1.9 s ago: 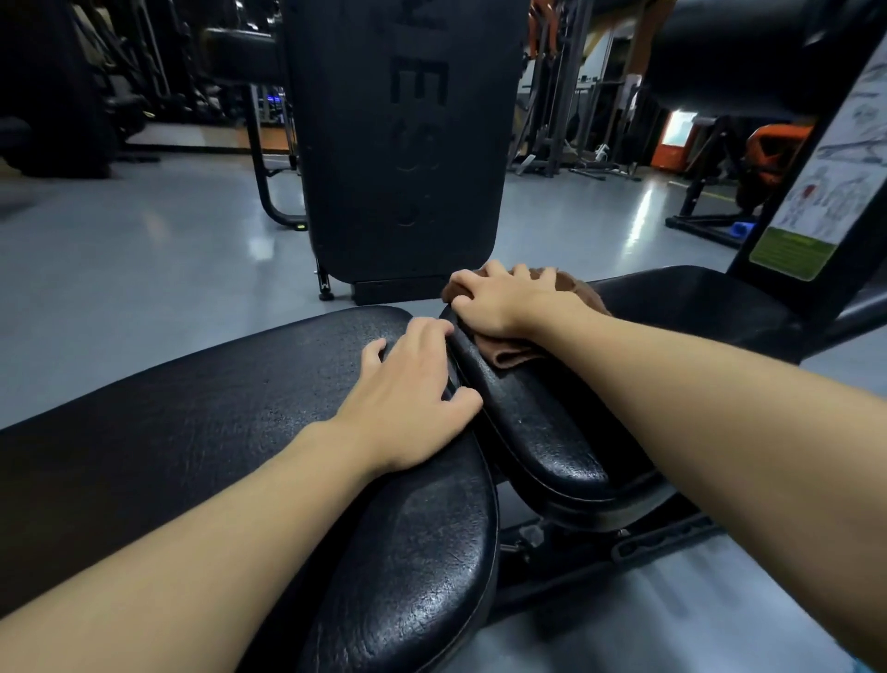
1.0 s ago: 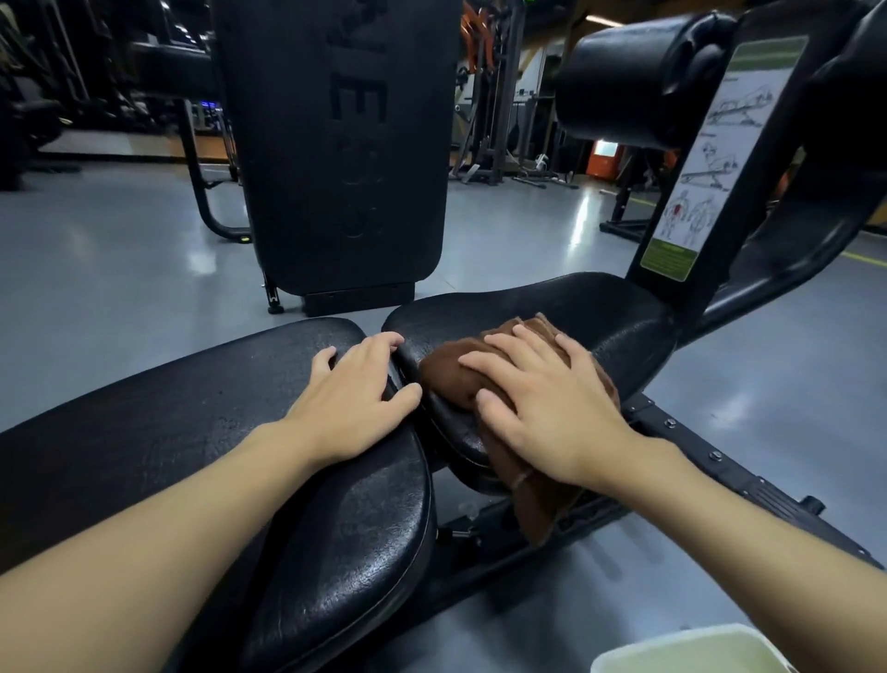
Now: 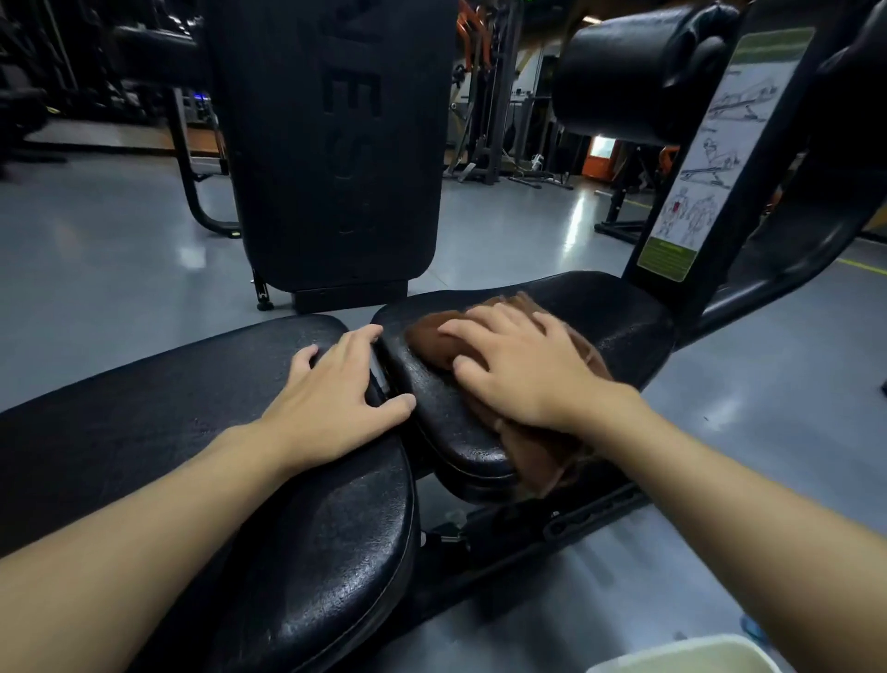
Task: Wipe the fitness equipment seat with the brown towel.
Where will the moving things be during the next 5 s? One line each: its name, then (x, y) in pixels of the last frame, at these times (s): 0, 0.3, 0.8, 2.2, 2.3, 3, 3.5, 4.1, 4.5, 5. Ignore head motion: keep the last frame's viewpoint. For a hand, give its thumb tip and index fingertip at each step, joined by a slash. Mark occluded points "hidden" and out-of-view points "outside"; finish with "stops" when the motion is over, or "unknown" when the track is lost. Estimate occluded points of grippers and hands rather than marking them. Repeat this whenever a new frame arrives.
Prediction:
brown towel: (510, 377) (607, 329) (492, 357) (557, 385) (559, 382) (576, 372) (626, 327) (626, 320) (617, 307) (601, 308)
left hand: (413, 393)/(384, 327) (427, 394)/(387, 327) (426, 396)/(374, 304) (429, 359)/(432, 332) (435, 365)/(434, 335) (438, 367)/(437, 334) (440, 367)/(433, 332) (484, 333)/(440, 307) (485, 353)/(448, 291) (478, 359)/(450, 294)
right hand: (457, 354)/(440, 319) (553, 289)/(557, 273) (438, 326)/(419, 299) (544, 389)/(536, 357) (537, 389)/(532, 355) (564, 400)/(550, 357) (629, 314)/(625, 284) (615, 308)/(624, 277) (602, 307)/(603, 277) (550, 281)/(548, 270)

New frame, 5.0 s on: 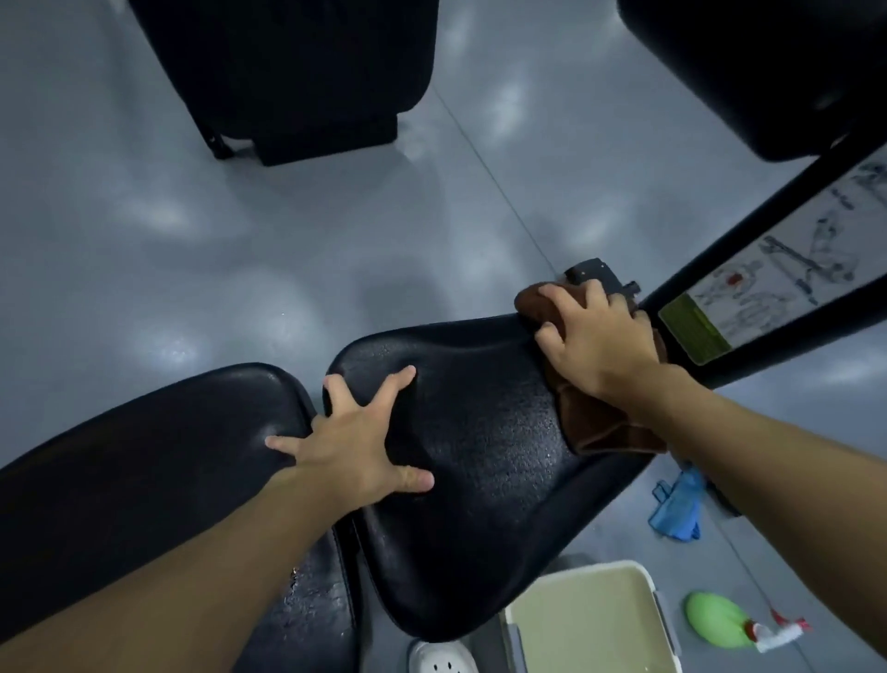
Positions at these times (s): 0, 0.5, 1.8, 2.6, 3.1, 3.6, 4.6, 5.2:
brown towel: (593, 372) (520, 365) (399, 368) (369, 406) (386, 473) (459, 641) (610, 471) (556, 517)
left hand: (433, 478)/(412, 366) (436, 477)/(397, 363) (302, 490)/(254, 410) (338, 557)/(271, 472) (327, 541)/(272, 469) (291, 630)/(324, 573) outside/(411, 537) (393, 632)/(370, 556)
right hand: (542, 325)/(547, 287) (449, 331)/(446, 303) (296, 415)/(313, 414) (299, 493)/(326, 464) (309, 531)/(337, 509) outside (580, 486)/(570, 442) (459, 510)/(489, 492)

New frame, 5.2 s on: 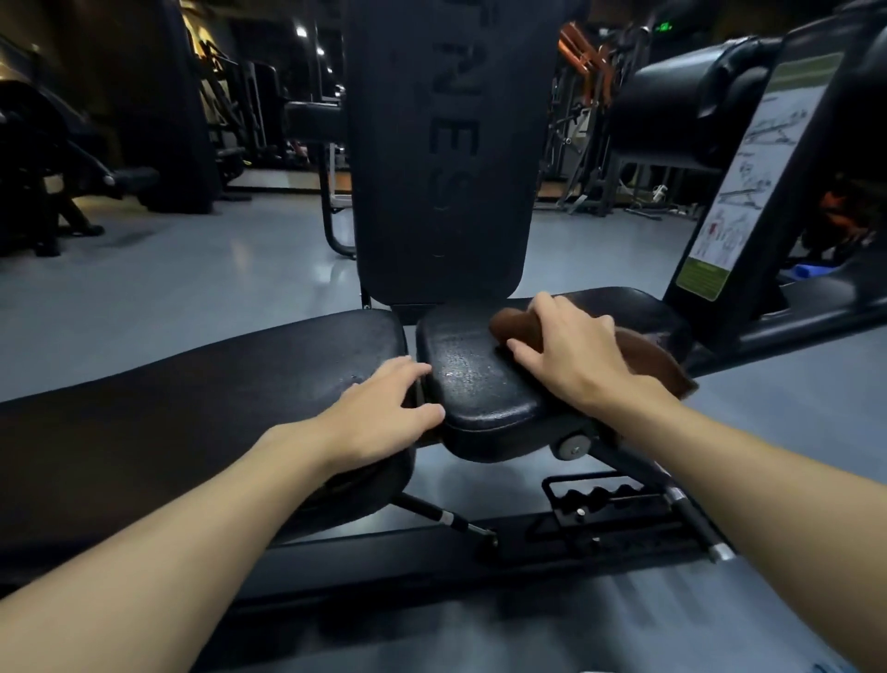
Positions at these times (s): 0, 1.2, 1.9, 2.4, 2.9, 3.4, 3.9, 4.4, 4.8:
brown towel: (589, 350) (345, 409) (369, 338) (310, 427) (355, 366) (351, 338) (283, 431) (326, 363) (326, 337)
left hand: (442, 406)/(435, 360) (263, 435)/(291, 376) (260, 441)/(287, 377) (246, 437)/(270, 381) (225, 448)/(258, 382) (218, 447)/(256, 380) (227, 445)/(247, 382) (195, 461)/(233, 387) (184, 455)/(232, 384)
right hand: (508, 334)/(532, 319) (302, 393)/(322, 362) (333, 327)/(344, 314) (267, 431)/(295, 372) (308, 354)/(317, 330) (310, 332)/(317, 314) (227, 460)/(247, 406) (281, 357)/(288, 330) (284, 337)/(293, 319)

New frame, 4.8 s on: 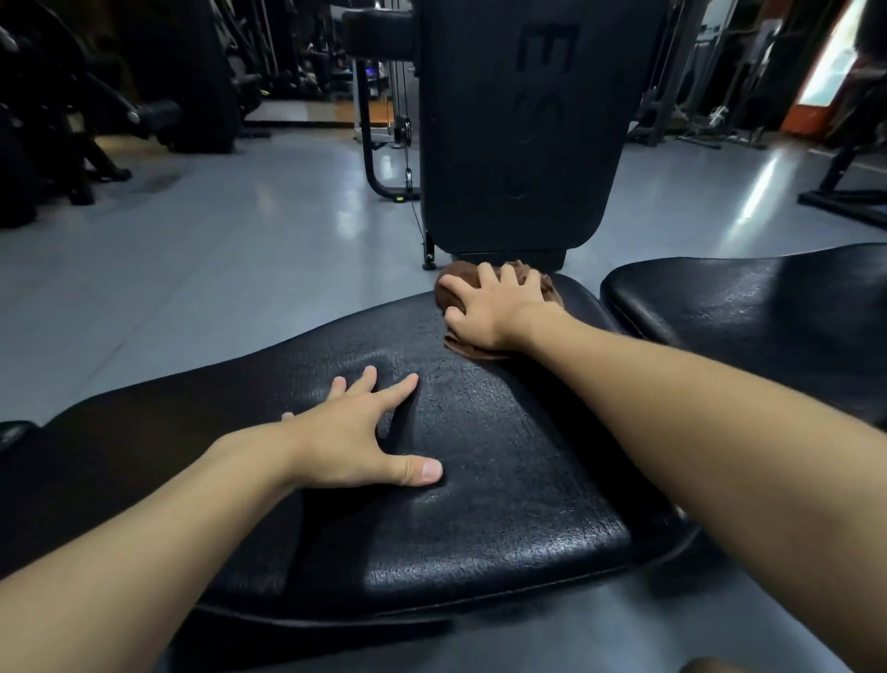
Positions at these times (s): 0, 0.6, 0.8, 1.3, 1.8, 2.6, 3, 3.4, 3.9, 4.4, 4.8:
brown towel: (496, 308) (529, 509) (538, 481) (454, 344) (456, 395) (405, 410) (392, 338) (383, 456) (363, 465) (356, 338) (339, 420)
left hand: (442, 478)/(419, 371) (430, 385)/(433, 348) (605, 489)/(541, 405) (476, 323)/(465, 296) (466, 383)/(471, 345) (443, 388)/(435, 350) (418, 318)/(409, 307) (418, 445)/(416, 397) (417, 464)/(406, 404) (377, 320)/(370, 302) (364, 420)/(365, 380)
right hand: (452, 309)/(449, 285) (517, 400)/(490, 352) (578, 374)/(560, 375) (530, 362)/(519, 330) (530, 361)/(525, 327) (464, 387)/(455, 357) (457, 394)/(454, 354) (459, 389)/(455, 356) (430, 398)/(421, 367) (426, 403)/(419, 366) (426, 404)/(418, 367)

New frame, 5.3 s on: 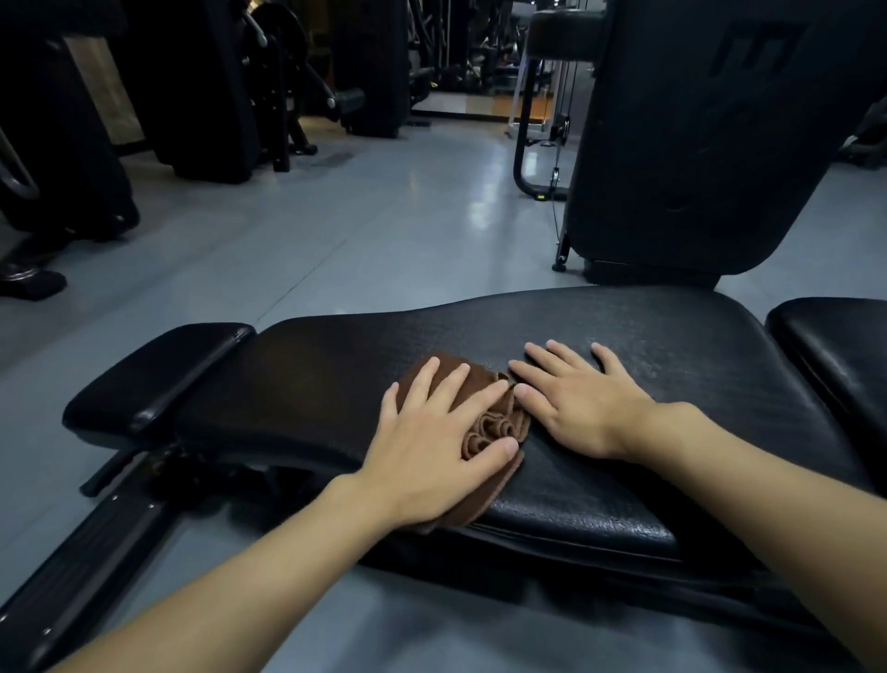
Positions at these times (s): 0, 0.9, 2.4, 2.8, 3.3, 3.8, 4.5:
brown towel: (455, 433) (440, 385) (375, 411) (373, 402) (390, 335) (327, 399) (349, 332)
left hand: (511, 442)/(503, 377) (480, 384)/(478, 353) (408, 419)/(417, 377) (407, 399)/(413, 360) (416, 328)/(412, 313) (353, 414)/(355, 367) (369, 329)/(365, 313)
right hand: (517, 381)/(508, 354) (513, 384)/(506, 349) (477, 377)/(475, 345) (429, 376)/(431, 346) (418, 382)/(429, 350) (381, 363)/(388, 338) (376, 364)/(384, 342)

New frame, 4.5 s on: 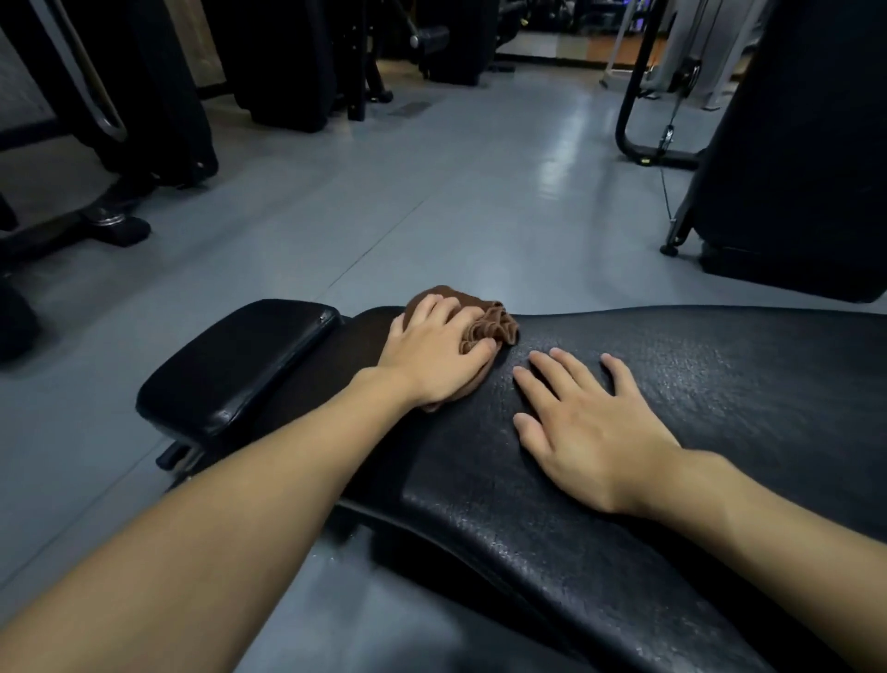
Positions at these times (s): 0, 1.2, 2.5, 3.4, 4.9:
brown towel: (460, 337) (347, 390) (379, 352) (686, 350) (580, 398)
left hand: (489, 338)/(479, 312) (365, 405)/(381, 365) (315, 351)/(328, 327) (593, 453)/(596, 364) (426, 419)/(434, 365)
right hand: (524, 411)/(514, 362) (436, 417)/(465, 368) (326, 306)/(353, 279) (669, 322)/(674, 295) (533, 376)/(558, 331)

